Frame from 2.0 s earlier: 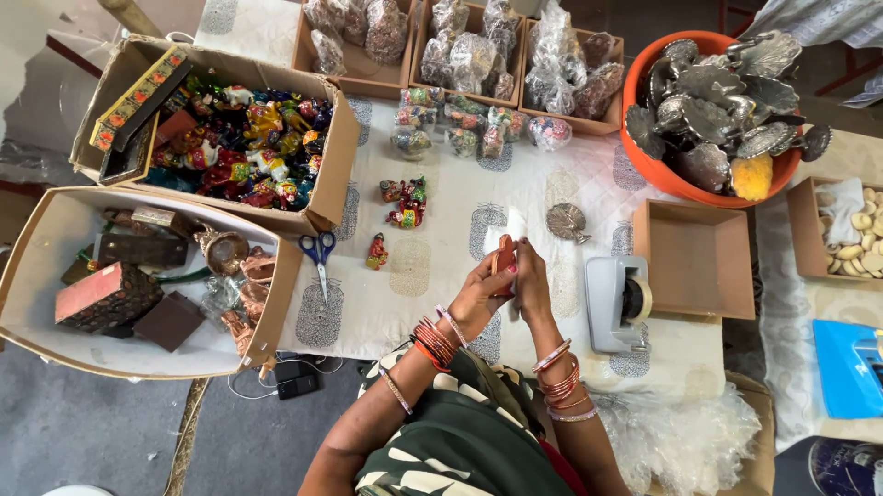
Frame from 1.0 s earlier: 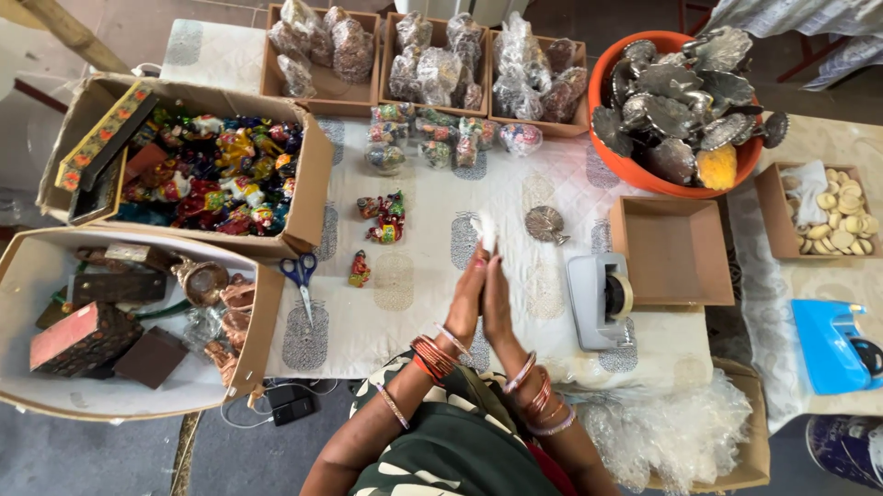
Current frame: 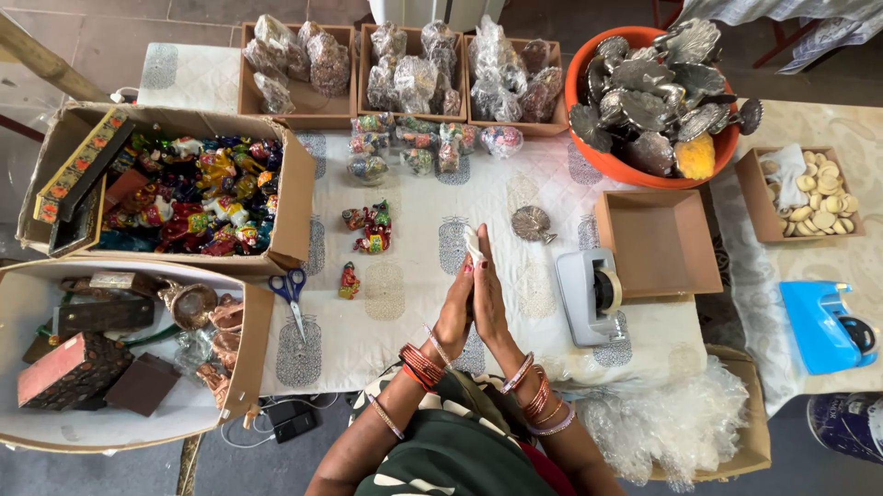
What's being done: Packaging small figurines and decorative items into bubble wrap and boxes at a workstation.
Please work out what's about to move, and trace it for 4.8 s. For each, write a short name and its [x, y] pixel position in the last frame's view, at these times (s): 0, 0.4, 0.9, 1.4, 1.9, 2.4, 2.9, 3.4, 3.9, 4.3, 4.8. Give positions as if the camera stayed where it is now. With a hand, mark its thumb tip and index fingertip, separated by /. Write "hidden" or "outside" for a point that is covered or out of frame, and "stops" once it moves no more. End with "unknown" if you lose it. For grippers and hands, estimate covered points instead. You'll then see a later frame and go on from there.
small brown seated Buddha figurine: hidden hidden hidden hidden hidden [470, 283] [471, 276] [472, 269] [475, 270] [471, 268] [451, 262]
white wiping cloth: [473, 247] [447, 269] [449, 273] [439, 276] [452, 274] [486, 249] [466, 266] [479, 256] [483, 253] [475, 251] [472, 275]
left hand: [468, 270]/[473, 249] [450, 267]/[466, 253] [442, 258]/[461, 248] [439, 272]/[464, 263] [440, 262]/[460, 253] [467, 271]/[483, 257] [464, 277]/[468, 254] [471, 281]/[474, 256] [482, 281]/[483, 257] [473, 277]/[476, 254] [453, 262]/[449, 244]
right hand: [479, 267]/[485, 230] [455, 282]/[460, 237] [445, 303]/[445, 262] [441, 310]/[441, 266] [448, 314]/[451, 270] [511, 237]/[495, 225] [466, 284]/[486, 247] [476, 278]/[473, 260] [490, 268]/[499, 238] [482, 272]/[467, 273] [460, 280]/[465, 247]

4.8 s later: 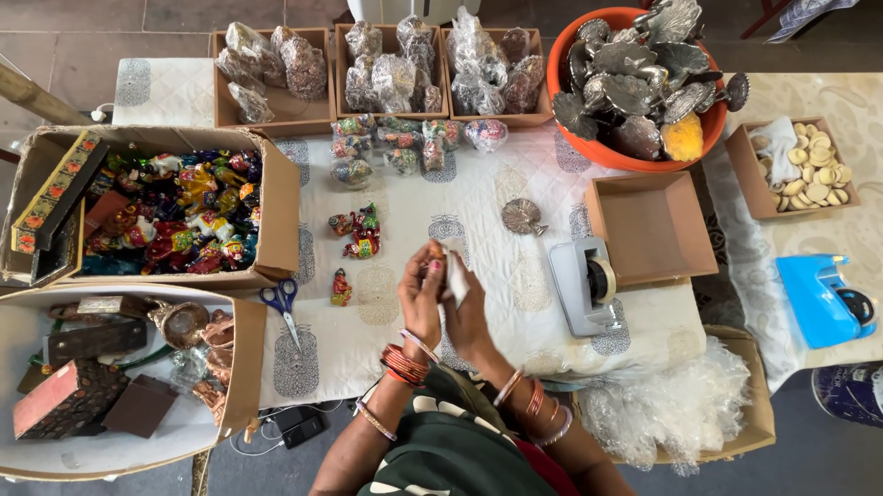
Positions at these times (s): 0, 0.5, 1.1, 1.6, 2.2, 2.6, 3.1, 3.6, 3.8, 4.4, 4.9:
small brown seated Buddha figurine: [435, 265] [431, 262] [449, 267] [437, 260] [442, 272] [445, 281] [450, 291] [458, 293] [457, 287] hidden hidden
white wiping cloth: [455, 277] [450, 279] [468, 263] [463, 278] [443, 282] [457, 246] [461, 240] [466, 239] [467, 256] [461, 275] [460, 265]
left hand: [436, 264]/[432, 246] [434, 264]/[427, 243] [446, 264]/[443, 242] [432, 259]/[435, 245] [423, 263]/[442, 257] [443, 267]/[462, 258] [439, 267]/[460, 256] [451, 272]/[468, 262] [447, 266]/[472, 256] [440, 263]/[462, 263] [435, 265]/[462, 254]
right hand: [444, 282]/[447, 249] [441, 292]/[448, 254] [466, 267]/[448, 266] [461, 293]/[438, 293] [439, 312]/[443, 265] [455, 257]/[464, 222] [458, 254]/[468, 216] [466, 247]/[471, 222] [501, 239]/[471, 239] [459, 296]/[464, 261] [460, 287]/[447, 265]

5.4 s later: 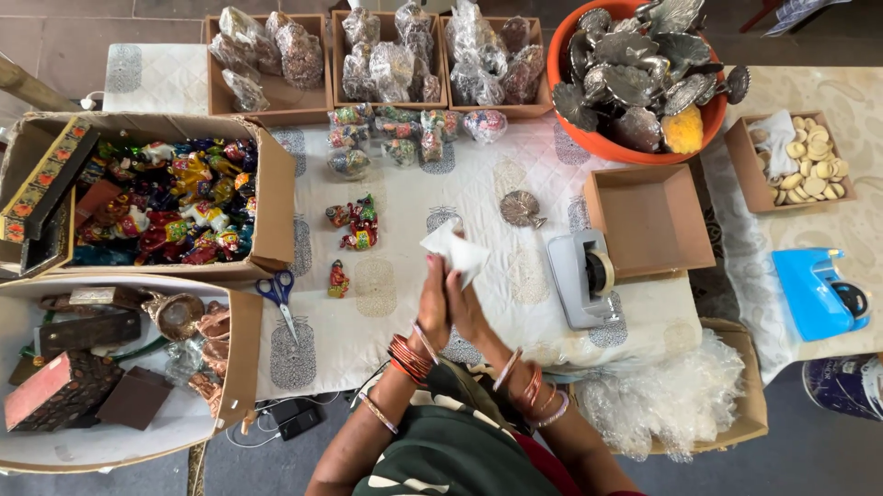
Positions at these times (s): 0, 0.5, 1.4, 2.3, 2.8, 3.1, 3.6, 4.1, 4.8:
small brown seated Buddha figurine: hidden [463, 284] [471, 270] hidden hidden hidden hidden [433, 266] hidden
white wiping cloth: [455, 251] [456, 244] [468, 234] [446, 271] [437, 276] [456, 270] [448, 274] [464, 266] [448, 248]
left hand: [434, 256]/[453, 246] [462, 273]/[474, 256] [478, 277]/[468, 250] [421, 251]/[440, 242] [403, 254]/[433, 239] [413, 253]/[426, 226] [409, 255]/[431, 227] [399, 252]/[422, 225] [424, 257]/[449, 248]
right hand: [458, 272]/[444, 254] [498, 234]/[466, 250] [510, 264]/[462, 268] [436, 305]/[437, 254] [431, 315]/[434, 258] [446, 292]/[438, 265] [439, 293]/[437, 268] [456, 281]/[446, 302] [445, 265]/[447, 227]

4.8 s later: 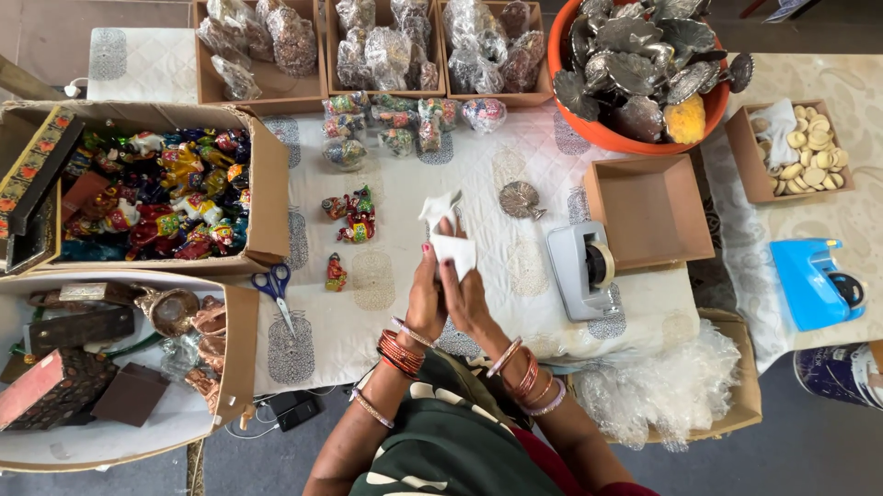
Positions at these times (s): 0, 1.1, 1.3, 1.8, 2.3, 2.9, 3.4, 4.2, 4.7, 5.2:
small brown seated Buddha figurine: hidden [449, 257] [448, 257] [445, 260] [459, 269] [459, 261] [398, 260] stops
white wiping cloth: [448, 241] [469, 225] [437, 278] [451, 217] [451, 235] [459, 273] [447, 251] stops
left hand: [424, 250]/[449, 240] [450, 254]/[458, 231] [416, 237]/[430, 221] [423, 248]/[454, 218] [436, 259]/[477, 230] [439, 261]/[446, 239] [379, 252]/[381, 245] [373, 261]/[367, 248] [405, 287]/[412, 273] [521, 385]/[524, 329]
right hand: [445, 259]/[447, 220] [465, 246]/[451, 229] [434, 306]/[449, 248] [492, 247]/[462, 243] [479, 269]/[463, 257] [484, 261]/[462, 254] [564, 354]/[563, 346] [762, 420]/[759, 408] [688, 401]/[693, 404] [560, 385]/[564, 385]

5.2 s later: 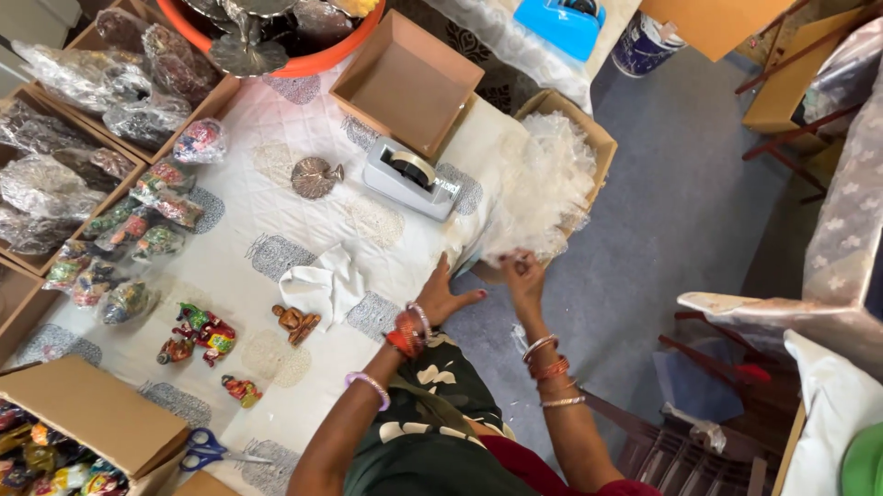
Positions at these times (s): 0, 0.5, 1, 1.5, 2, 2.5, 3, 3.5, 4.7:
clear bubble wrap sheet: [513, 237] [489, 230] [488, 218] [486, 209] [477, 167] [488, 142] [663, 146] [537, 186] [371, 305]
left hand: [483, 294]/[445, 254] [449, 232]/[452, 220] [440, 220]/[438, 201] [426, 202]/[435, 192] [421, 138]/[428, 125] [418, 114]/[419, 101] [473, 236]/[475, 232] [524, 208]/[500, 178] [369, 304]/[367, 284]
right hand: [505, 261]/[507, 258] [524, 229]/[534, 203] [547, 208]/[551, 197] [552, 192]/[554, 188] [556, 166]/[553, 153] [571, 134]/[567, 124] [675, 138]/[685, 134] [521, 196]/[524, 181] [505, 200]/[501, 188]

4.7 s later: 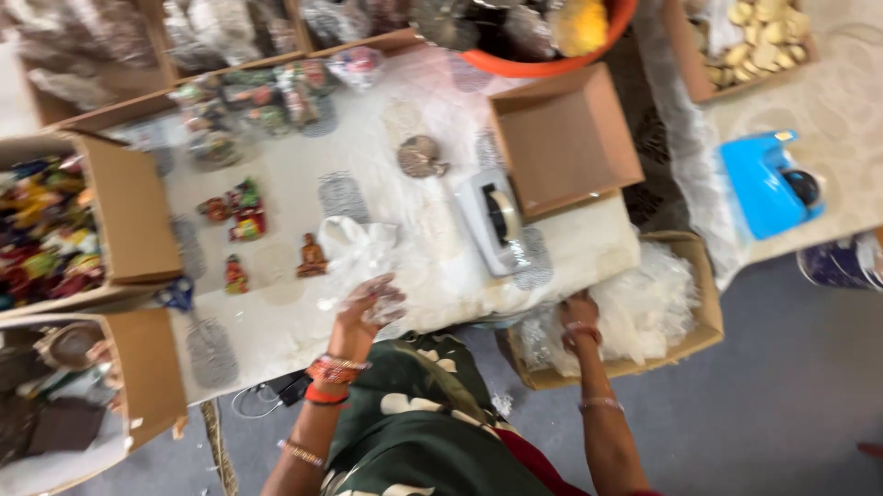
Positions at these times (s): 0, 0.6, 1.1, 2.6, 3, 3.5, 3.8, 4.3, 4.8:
clear bubble wrap sheet: [375, 296] [363, 268] [317, 266] [309, 232] [287, 239] [312, 241] [315, 270] [304, 319] [295, 349]
left hand: [373, 295]/[389, 276] [351, 294]/[357, 275] [268, 242]/[265, 243] [211, 203]/[236, 209] [182, 200]/[183, 212] [237, 251]/[216, 209] [258, 267]/[244, 236] [273, 299]/[279, 274] [242, 313]/[224, 282]
right hand: [572, 305]/[579, 292] [383, 279]/[389, 249] [376, 239]/[373, 227] [370, 259]/[385, 214] [359, 269]/[370, 223] [368, 272]/[380, 237] [366, 284]/[411, 218] [296, 265]/[283, 262] [316, 263]/[312, 251]

